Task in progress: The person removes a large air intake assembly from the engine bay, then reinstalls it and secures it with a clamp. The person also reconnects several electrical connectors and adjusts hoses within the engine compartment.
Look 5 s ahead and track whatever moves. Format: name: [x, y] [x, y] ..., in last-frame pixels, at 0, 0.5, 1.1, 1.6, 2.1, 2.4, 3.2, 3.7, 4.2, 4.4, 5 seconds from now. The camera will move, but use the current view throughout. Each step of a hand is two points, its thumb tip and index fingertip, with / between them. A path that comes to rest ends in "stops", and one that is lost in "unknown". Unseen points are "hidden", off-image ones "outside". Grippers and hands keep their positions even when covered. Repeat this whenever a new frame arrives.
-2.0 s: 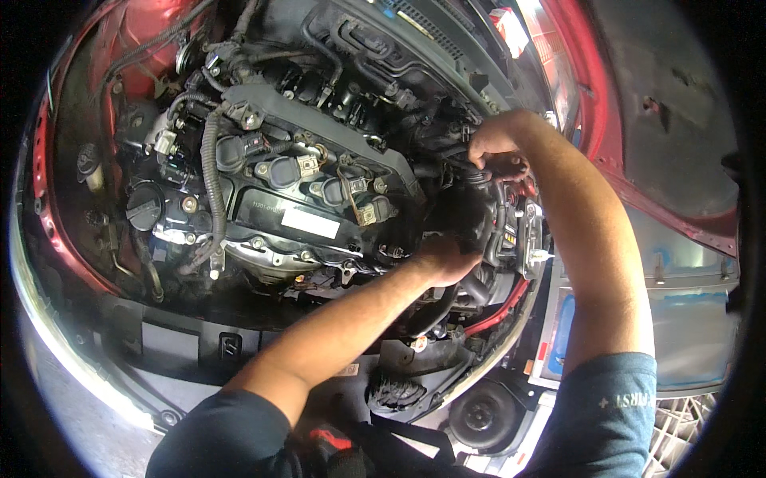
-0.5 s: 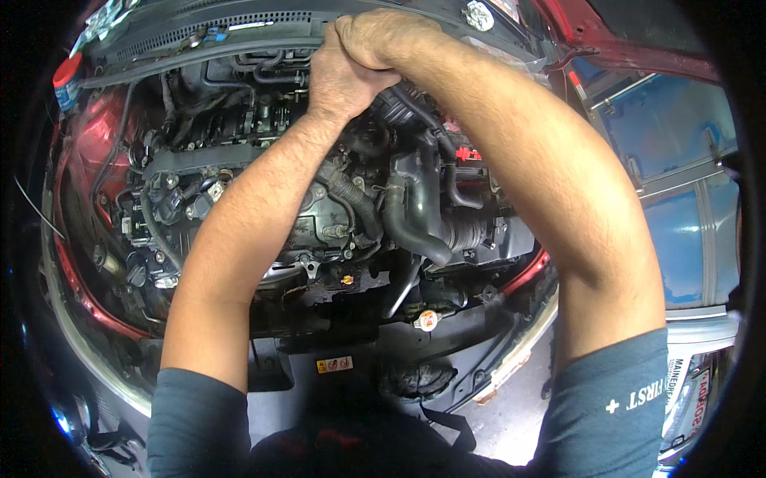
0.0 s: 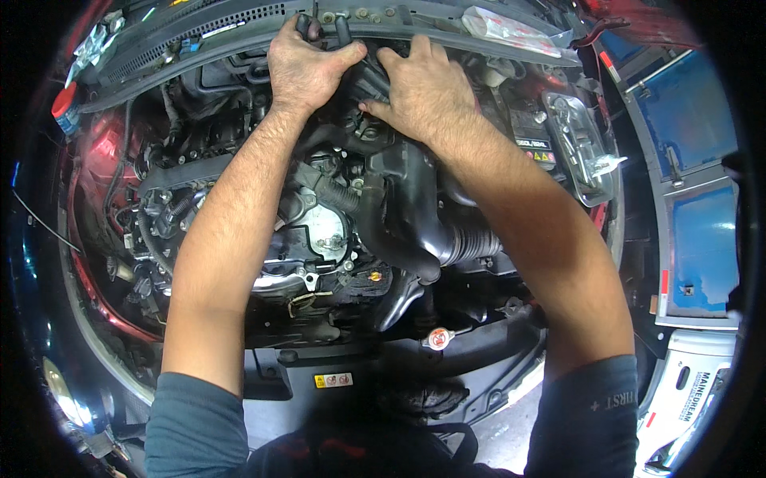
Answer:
thin black rubber hose: [304, 26] [306, 29] [285, 30] [287, 25] [293, 26] [293, 36] [272, 54] [282, 114] [285, 119] [281, 82] [295, 96]
thin black rubber hose: [343, 33] [348, 37] [334, 39] [334, 32] [338, 32] [338, 41] [313, 49] [366, 102] [361, 106] [381, 108] [364, 122]
left hand: [362, 49]/[323, 36] [367, 49]/[323, 44] [345, 38]/[307, 37] [344, 36]/[305, 35] [356, 38]/[311, 35] [355, 47]/[310, 39] [337, 52]/[289, 50] [244, 70]/[249, 89] [262, 61]/[275, 81] [288, 60]/[299, 77] [307, 78]/[304, 93]
right hand: [369, 109]/[390, 50] [370, 111]/[374, 57] [367, 110]/[365, 52] [368, 112]/[368, 52] [369, 117]/[363, 56] [375, 118]/[364, 63] [369, 123]/[356, 61] [377, 119]/[358, 64] [355, 85]/[372, 80] [380, 65]/[396, 90] [378, 81]/[389, 113]

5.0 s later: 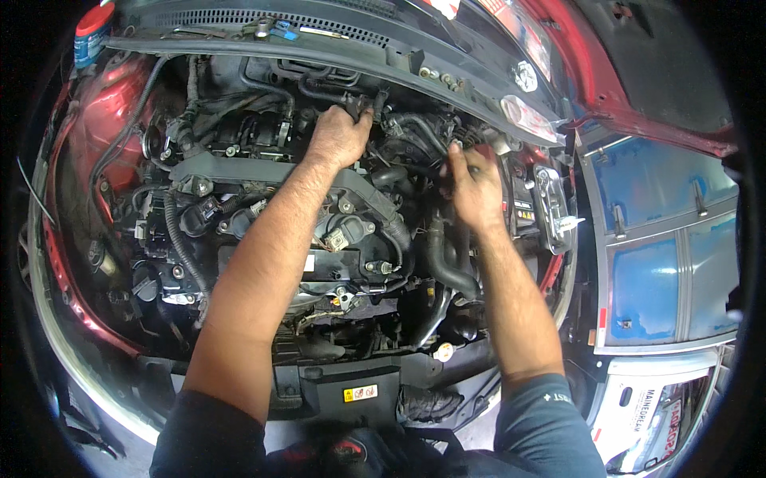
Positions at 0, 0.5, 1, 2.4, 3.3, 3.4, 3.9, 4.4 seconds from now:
black air intake duct with filter box lid: [458, 245] [458, 245] [458, 245] [458, 245] [458, 245] [458, 219] [455, 230] [457, 221]
thin black rubber hose: [361, 125] [369, 111] [420, 366] [396, 425] stops
thin black rubber hose: [439, 174] [464, 133] [462, 359] [399, 438] stops
black breather hose with metal clamp: [426, 131] [426, 131] [426, 131] [426, 131] [426, 131] [410, 122] [400, 128] [404, 122]
left hand: [381, 114]/[363, 124] [364, 85]/[357, 102] [391, 340]/[423, 323] [311, 378]/[301, 368] [416, 382]/[425, 381] [420, 382]/[429, 383] [407, 400]/[402, 400] [397, 409]/[386, 409]
right hand: [451, 143]/[445, 168] [500, 76]/[491, 107] [458, 420]/[453, 391] [479, 259]/[486, 233] [429, 159]/[433, 117] [405, 145]/[422, 124] [408, 154]/[418, 129] [401, 154]/[411, 125]

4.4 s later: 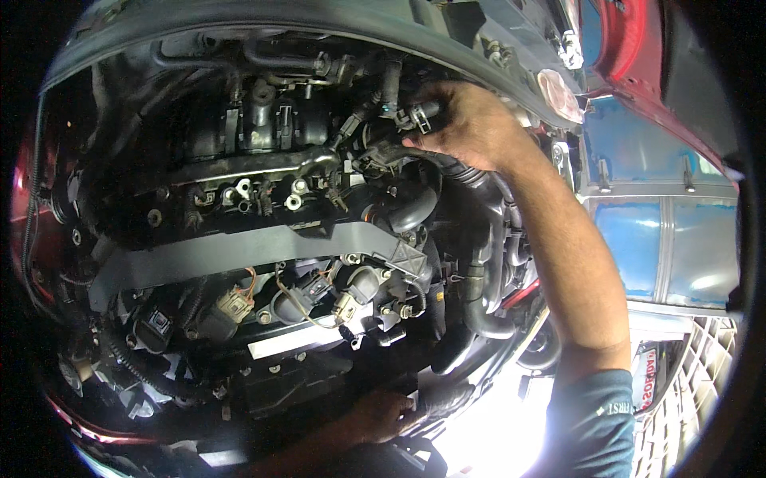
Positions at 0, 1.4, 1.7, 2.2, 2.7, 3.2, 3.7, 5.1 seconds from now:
black air intake duct with filter box lid: [481, 233] [458, 259] [444, 251] [413, 245] [413, 258] [415, 258] [419, 261] [399, 263]
black breather hose with metal clamp: [429, 112] [502, 239] stops
left hand: [419, 419]/[406, 416] [391, 372]/[369, 370] [410, 361]/[368, 336] [423, 327]/[369, 312] [409, 331]/[377, 316] [411, 331]/[376, 321] [495, 336]/[499, 327] [488, 288]/[477, 285]
right hand: [411, 146]/[421, 99] [518, 319]/[538, 294] [511, 280]/[537, 240] [517, 282]/[532, 241] [518, 286]/[533, 247] [510, 285]/[528, 245] [507, 284]/[510, 231] [495, 274]/[501, 227]

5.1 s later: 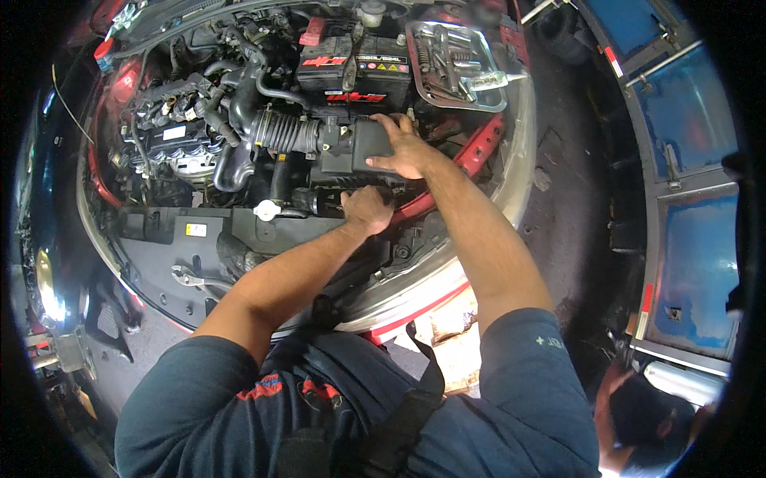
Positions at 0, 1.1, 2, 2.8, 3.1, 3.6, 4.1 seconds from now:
black air intake duct with filter box lid: [245, 117] [246, 124] [261, 116] [260, 119] stops
left hand: [390, 202]/[384, 200] [393, 143]/[390, 120] [298, 278]/[297, 258] [171, 169]/[171, 162] [226, 54]/[220, 40] [247, 50]/[241, 29] [251, 55]/[241, 22]
right hand: [370, 166]/[377, 115] [405, 125]/[407, 132] [360, 121]/[381, 116] [346, 80]/[358, 73] [283, 16]/[309, 20] [281, 20]/[296, 26] [273, 20]/[292, 18]

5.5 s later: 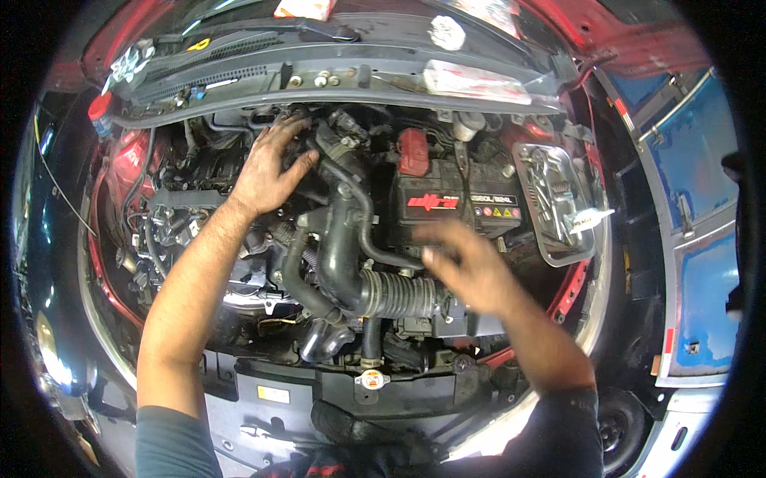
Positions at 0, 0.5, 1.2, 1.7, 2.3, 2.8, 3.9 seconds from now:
left hand: [312, 157]/[302, 119] [338, 131]/[318, 116] [323, 122]/[307, 108] [338, 124]/[324, 113] [366, 137]/[362, 134] [351, 156]/[356, 144] [219, 370]/[216, 363]
right hand: [423, 255]/[421, 232] [386, 391]/[380, 375] [381, 396]/[377, 375] [380, 399]/[373, 378] [386, 400]/[379, 378] [393, 396]/[385, 380] [397, 376]/[399, 362]

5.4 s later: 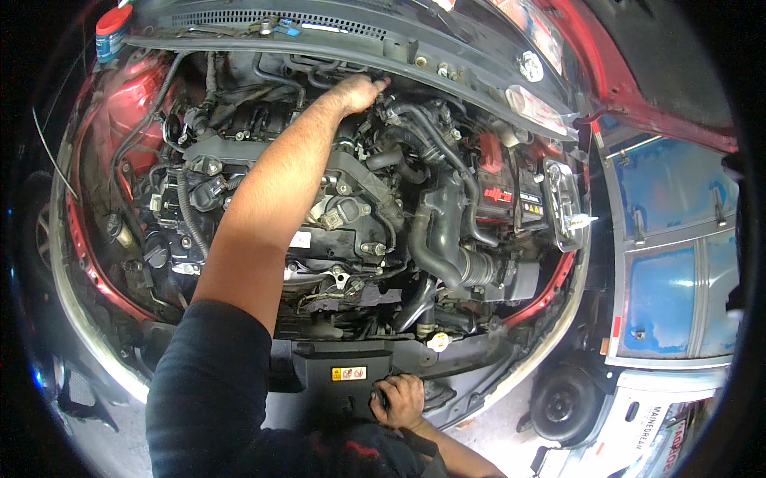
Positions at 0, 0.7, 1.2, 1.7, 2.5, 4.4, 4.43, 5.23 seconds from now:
black breather hose with metal clamp: [445, 146] [414, 118] [408, 112] [406, 108] [410, 110] [391, 105] stops
left hand: [388, 81]/[369, 88] [387, 82]/[376, 101] [392, 85]/[380, 93] [393, 85]/[379, 87] [376, 84]/[376, 97] [379, 99]/[382, 110] stops
right hand: [372, 397]/[377, 383] [399, 128]/[405, 104] [392, 122]/[404, 102] [391, 119]/[405, 107] [390, 120]/[403, 103] [378, 118]/[390, 92] [380, 119]/[391, 94] [387, 119]/[398, 100]

